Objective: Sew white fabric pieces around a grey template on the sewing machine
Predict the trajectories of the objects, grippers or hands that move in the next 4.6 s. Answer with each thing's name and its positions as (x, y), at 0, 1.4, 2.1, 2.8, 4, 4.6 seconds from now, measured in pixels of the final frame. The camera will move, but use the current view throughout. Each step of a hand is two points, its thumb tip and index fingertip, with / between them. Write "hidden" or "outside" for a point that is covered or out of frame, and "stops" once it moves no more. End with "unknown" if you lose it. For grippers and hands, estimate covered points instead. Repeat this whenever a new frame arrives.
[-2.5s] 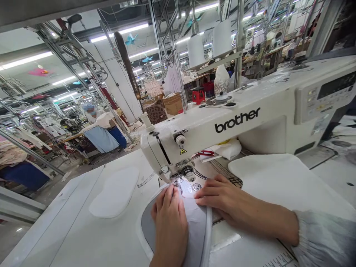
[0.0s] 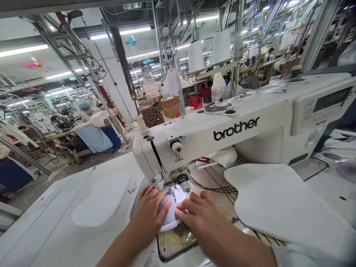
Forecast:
grey template: (157, 204) (149, 197) (145, 193) (144, 205) (140, 209) (136, 221)
white fabric piece: (159, 207) (149, 200) (145, 195) (145, 207) (142, 211) (138, 222)
left hand: (167, 201)/(168, 203) (168, 206)/(175, 203) (168, 203)/(173, 202) (165, 206)/(171, 198) (161, 208)/(173, 203) (164, 214)/(173, 202)
right hand: (185, 225)/(178, 220) (184, 210)/(172, 208) (190, 212)/(172, 204) (188, 212)/(177, 207) (187, 207)/(177, 212) (188, 206)/(179, 213)

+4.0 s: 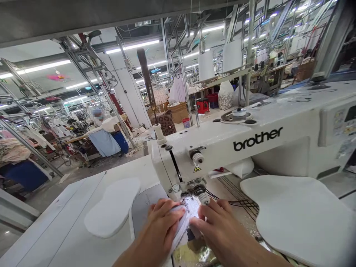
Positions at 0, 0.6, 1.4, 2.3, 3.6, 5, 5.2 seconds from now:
grey template: (153, 219) (150, 231) (150, 236) (155, 245) (161, 244) (73, 255) (73, 255)
white fabric piece: (155, 221) (152, 232) (152, 238) (157, 247) (163, 255) (160, 238) (158, 234)
left hand: (175, 219)/(186, 214) (177, 225)/(186, 213) (178, 225)/(186, 211) (178, 221)/(185, 209) (172, 230)/(175, 214) (192, 256)/(194, 243) (185, 242)/(192, 235)
right hand: (204, 220)/(193, 224) (204, 219)/(194, 226) (199, 219)/(198, 223) (199, 222)/(197, 227) outside unknown

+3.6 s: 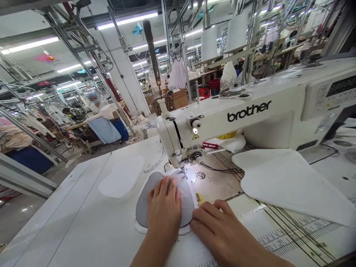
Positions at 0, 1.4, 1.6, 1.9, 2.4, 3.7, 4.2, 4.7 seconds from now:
grey template: (164, 200) (96, 206) stops
white fabric piece: (166, 205) (163, 194) (162, 192) (160, 186) (160, 182) (157, 193) (160, 194) (164, 195)
left hand: (173, 190)/(175, 181) (188, 204)/(190, 197) (183, 197)/(189, 192) (181, 187)/(186, 182) (179, 186)/(188, 185) (183, 188)/(191, 182) (182, 187)/(188, 181) (180, 194)/(186, 182)

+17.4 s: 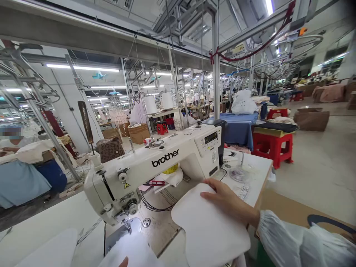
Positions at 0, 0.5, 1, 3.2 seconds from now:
white fabric piece: (209, 226) (204, 202) (205, 201) outside
right hand: (200, 185)/(201, 184) (202, 176)/(205, 182) (199, 173)/(199, 174) outside/(162, 249)

